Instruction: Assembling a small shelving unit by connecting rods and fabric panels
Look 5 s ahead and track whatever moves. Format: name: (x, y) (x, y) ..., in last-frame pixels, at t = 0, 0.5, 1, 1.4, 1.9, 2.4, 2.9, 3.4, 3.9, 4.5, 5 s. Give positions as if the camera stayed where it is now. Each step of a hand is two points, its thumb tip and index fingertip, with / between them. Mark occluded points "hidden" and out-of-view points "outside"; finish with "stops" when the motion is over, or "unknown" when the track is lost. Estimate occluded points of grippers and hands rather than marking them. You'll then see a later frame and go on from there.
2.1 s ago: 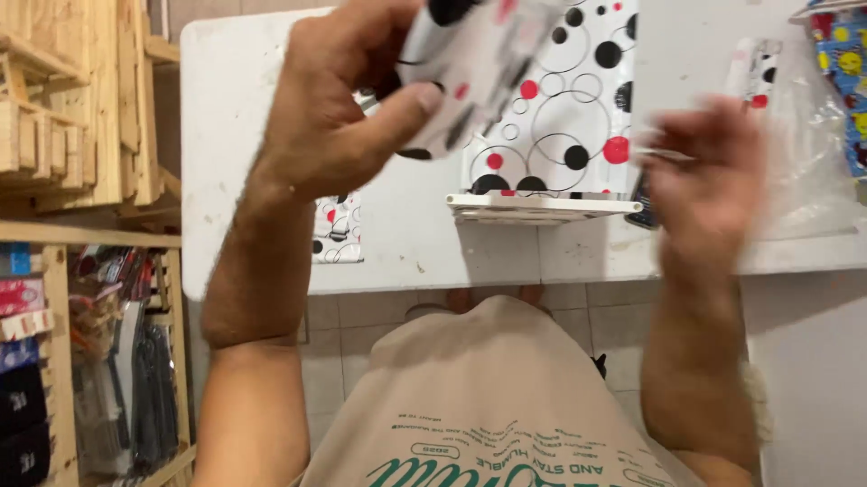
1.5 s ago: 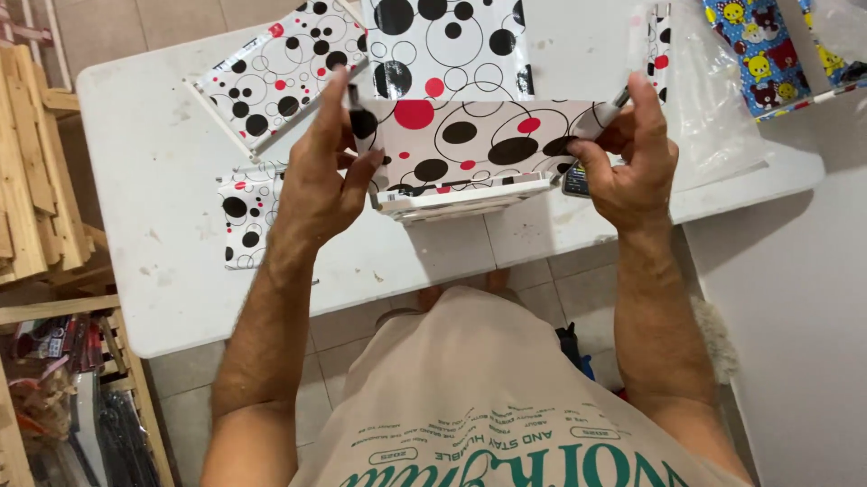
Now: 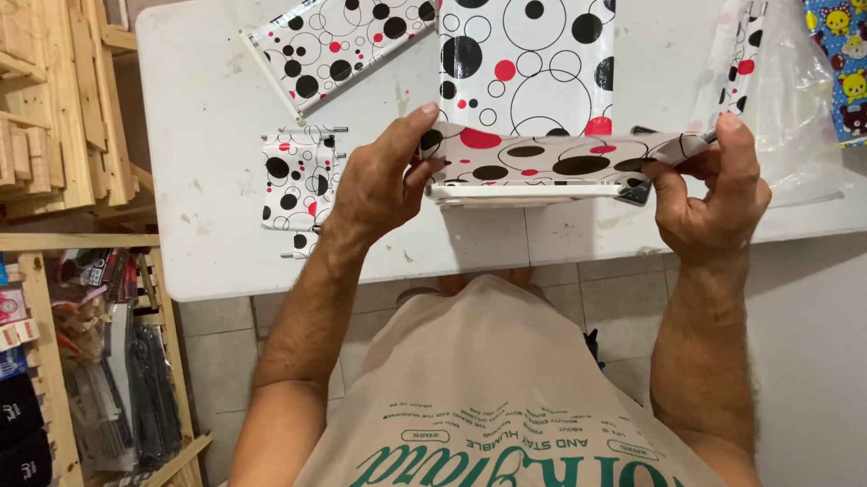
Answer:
polka-dot shelving unit: (526, 74) (526, 74) (526, 74) (526, 74) (526, 74) (526, 74) (526, 74) (526, 74) (526, 74) (526, 74) (510, 67)
polka-dot fabric side panel with rods: (555, 156) (553, 162) (543, 161) (553, 165) (541, 169) (554, 179) (535, 161) (549, 150) (564, 175) (559, 182) (459, 218)
left hand: (439, 159)/(429, 115) (429, 178)/(415, 165) (432, 174)/(418, 160) (443, 179)/(422, 155) (439, 166)/(423, 155) (414, 180)/(410, 135) (412, 127)/(433, 103) (421, 130)/(447, 109) (426, 186)/(430, 154) (420, 188)/(411, 189) (426, 201)/(424, 191)
right hand: (656, 156)/(726, 127) (652, 153)/(714, 119) (645, 155)/(707, 123) (650, 158)/(712, 124) (644, 171)/(666, 173) (718, 160)/(718, 156) (717, 158)/(678, 180) (724, 139)/(724, 142) (705, 195)/(685, 155) (659, 143)/(648, 153) (549, 183)/(558, 174)

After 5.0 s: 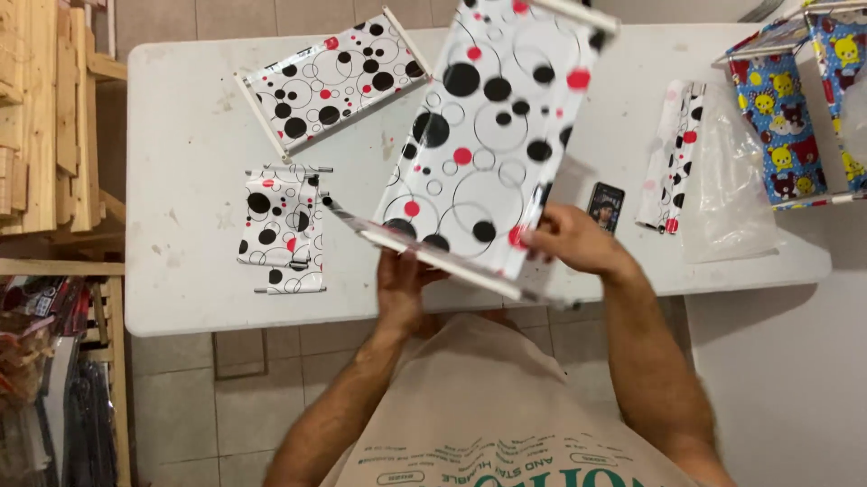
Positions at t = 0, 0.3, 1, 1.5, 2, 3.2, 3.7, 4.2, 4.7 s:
polka-dot shelving unit: (490, 135) (451, 190) (575, 161) (549, 138) (505, 151) stops
polka-dot fabric side panel with rods: (440, 264) (310, 271) (381, 97) (474, 52) hidden hidden hidden hidden hidden
polka-dot fabric side panel with rods: (276, 218) (276, 218) (276, 218) (276, 218) (283, 215) (280, 177) (383, 153) (508, 165) (533, 199)
left hand: (410, 247)/(408, 237) (340, 257)/(350, 251) (273, 233)/(283, 230) (297, 271)/(281, 265) (298, 259)/(293, 252) (277, 192)/(280, 172) (282, 162)/(295, 141) (385, 168)/(375, 70) (420, 173)/(429, 126)
right hand: (524, 236)/(532, 228) (577, 130)/(591, 115) (698, 231)/(697, 207) (566, 256)/(568, 230) (492, 239)/(443, 256) (439, 280)/(433, 243) (499, 179)/(501, 129) (615, 212)/(702, 125) (601, 240)/(673, 198)

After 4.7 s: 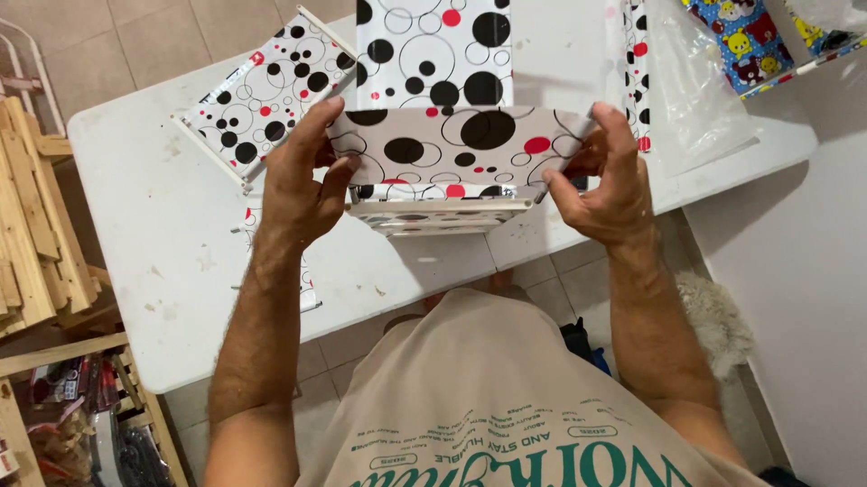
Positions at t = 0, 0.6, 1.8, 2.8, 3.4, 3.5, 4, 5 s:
polka-dot fabric side panel with rods: (458, 146) (429, 161) (425, 180) (417, 188) (409, 189) (416, 198) (405, 181) (427, 203)
left hand: (345, 153)/(330, 101) (320, 169)/(297, 122) (325, 186)/(305, 159) (332, 205)/(303, 194) (281, 154)/(290, 137) (293, 169)/(308, 143) (292, 167)/(310, 136) (341, 212)/(335, 206)
right hand: (548, 170)/(598, 105) (528, 181)/(578, 131) (543, 188)/(574, 167) (522, 196)/(555, 185) (557, 171)/(552, 165) (556, 169)/(541, 173) (561, 182)/(542, 187) (516, 203)/(526, 198)

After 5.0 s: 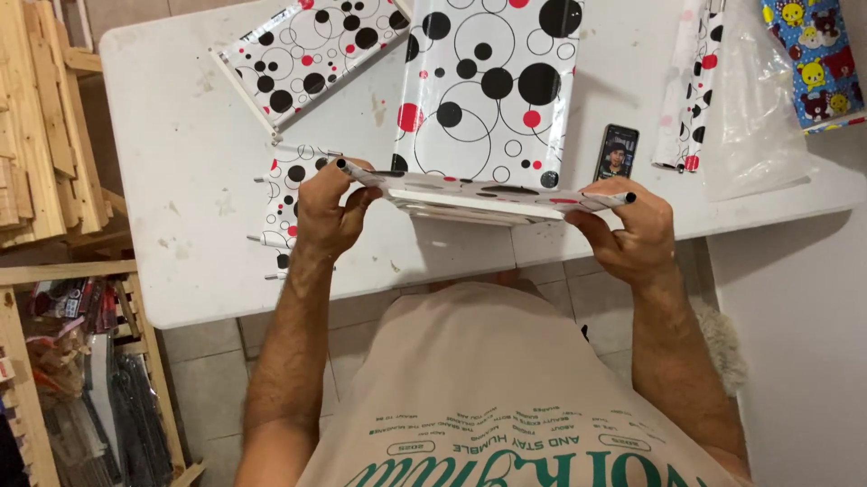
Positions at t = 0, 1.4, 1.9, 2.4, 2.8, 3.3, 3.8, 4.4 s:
polka-dot shelving unit: (488, 92) (488, 92) (488, 92) (488, 92) (498, 38) (494, 69) (424, 113) (424, 113)
polka-dot fabric side panel with rods: (481, 193) (493, 193) (493, 193) (493, 193) (425, 175) (387, 193) (391, 208) (391, 208)
polka-dot shelf with white end bars: (312, 51) (322, 44) (305, 33) (133, 12) (72, 316) (149, 122) outside outside
left hand: (382, 185)/(377, 178) (279, 134)/(263, 134) (241, 83)/(255, 94) (154, 201)/(172, 195) (197, 474)/(176, 436) (149, 372)/(124, 319) (129, 186)/(102, 109) (146, 194)/(153, 149)
right hand: (569, 209)/(580, 204) (654, 275)/(653, 267) (671, 335)/(671, 328) (627, 151)/(599, 137) (515, 123)/(508, 92) (460, 165)/(445, 176) outside/(747, 52) outside

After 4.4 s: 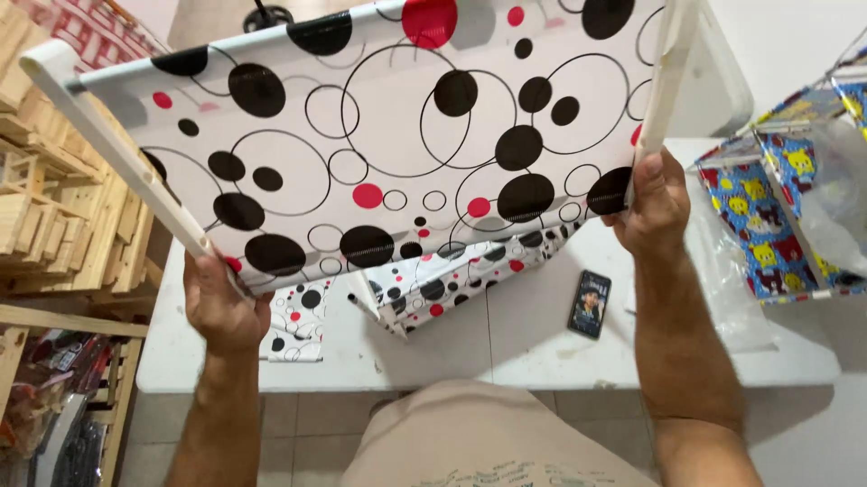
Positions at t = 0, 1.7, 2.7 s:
polka-dot fabric side panel with rods: (368, 298) (327, 233) (362, 218)
polka-dot shelf with white end bars: (393, 135) (509, 122) (455, 140)
left hand: (199, 263)/(216, 236) (261, 184)/(275, 177) (278, 149)/(303, 150)
right hand: (656, 156)/(615, 171) (366, 57)/(337, 60) (274, 116)/(305, 123)

